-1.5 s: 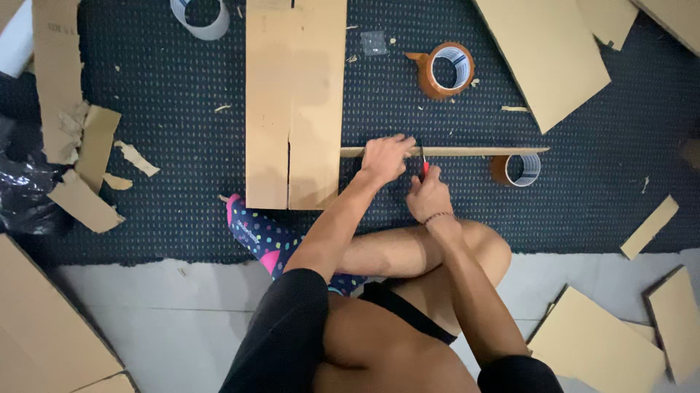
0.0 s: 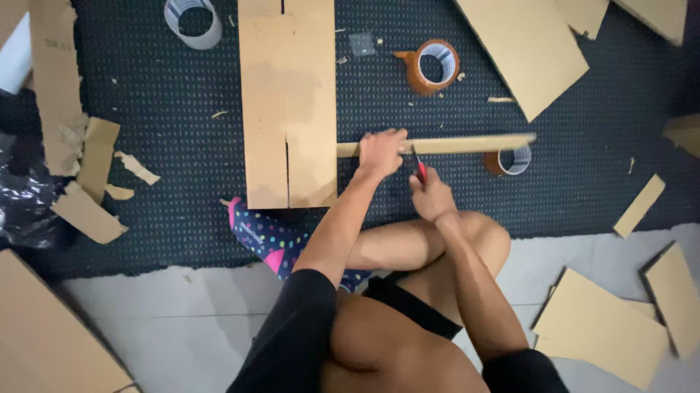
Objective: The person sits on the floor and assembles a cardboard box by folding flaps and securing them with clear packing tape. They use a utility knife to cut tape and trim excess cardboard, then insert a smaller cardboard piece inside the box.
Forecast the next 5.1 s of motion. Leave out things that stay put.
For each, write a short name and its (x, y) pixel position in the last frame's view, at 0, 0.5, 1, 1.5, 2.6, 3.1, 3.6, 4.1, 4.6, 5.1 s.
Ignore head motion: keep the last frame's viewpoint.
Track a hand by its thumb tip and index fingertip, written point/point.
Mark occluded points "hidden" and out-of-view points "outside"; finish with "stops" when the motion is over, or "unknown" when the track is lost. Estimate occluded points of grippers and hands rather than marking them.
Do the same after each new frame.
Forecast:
narrow cardboard box: (288, 104) (288, 104) (288, 104) (288, 104) (288, 104) (286, 112) (346, 43) (423, 158) (386, 186) (479, 304)
red utility knife: (420, 169) (525, 194) (464, 196) (571, 257) (515, 225) (515, 225) (515, 225) (515, 225) hidden hidden
short cardboard strip: (366, 148) (410, 191) (404, 197) (234, 207) (332, 151) (299, 142) (394, 135) (572, 180) (420, 219) (433, 248)
long cardboard strip: (476, 143) (592, 122) (524, 162) (642, 217) (538, 230) stops
left hand: (398, 154)/(405, 136) (449, 181)/(449, 169) (439, 184)/(436, 182) (228, 159)/(228, 145) (251, 94)/(219, 70) (271, 81)/(243, 87) (321, 117)/(265, 70) (372, 183)/(306, 103) (373, 198)/(319, 132) (382, 291)/(357, 205)
right hand: (414, 178)/(423, 175) (516, 170)/(513, 172) (495, 167)/(485, 162) (586, 230)/(588, 236) (338, 138)/(333, 142) (314, 103)/(304, 111) (403, 133)/(401, 111) (563, 198)/(556, 149) (438, 258)/(388, 205) (426, 295)/(405, 234)

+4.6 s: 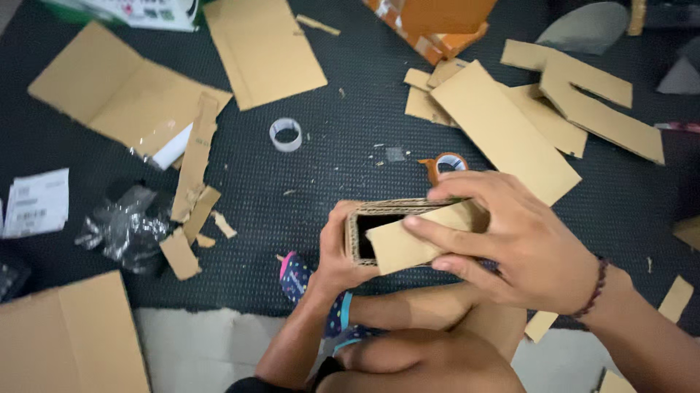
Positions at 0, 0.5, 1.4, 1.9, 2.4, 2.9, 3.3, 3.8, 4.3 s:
narrow cardboard box: (407, 224) (438, 237) (434, 212) (431, 207) (430, 203) (420, 195) (433, 210) stops
short cardboard strip: (424, 237) (437, 269) (436, 263) (444, 266) (442, 261) (440, 238) (434, 239) (437, 240) (432, 235)
left hand: (400, 257)/(366, 206) (404, 309)/(390, 237) (411, 302)/(374, 224) (397, 314)/(380, 230) (414, 312)/(387, 231) (428, 262)/(378, 208) (429, 264)/(378, 207) (428, 262)/(383, 205) (424, 267)/(387, 196)
right hand: (437, 267)/(406, 224) (433, 302)/(417, 250) (503, 289)/(491, 260) (510, 281)/(504, 256) (514, 279)/(498, 255) (487, 275)/(486, 228) (480, 270)/(480, 231) (482, 265)/(477, 233) (475, 258)/(470, 229)

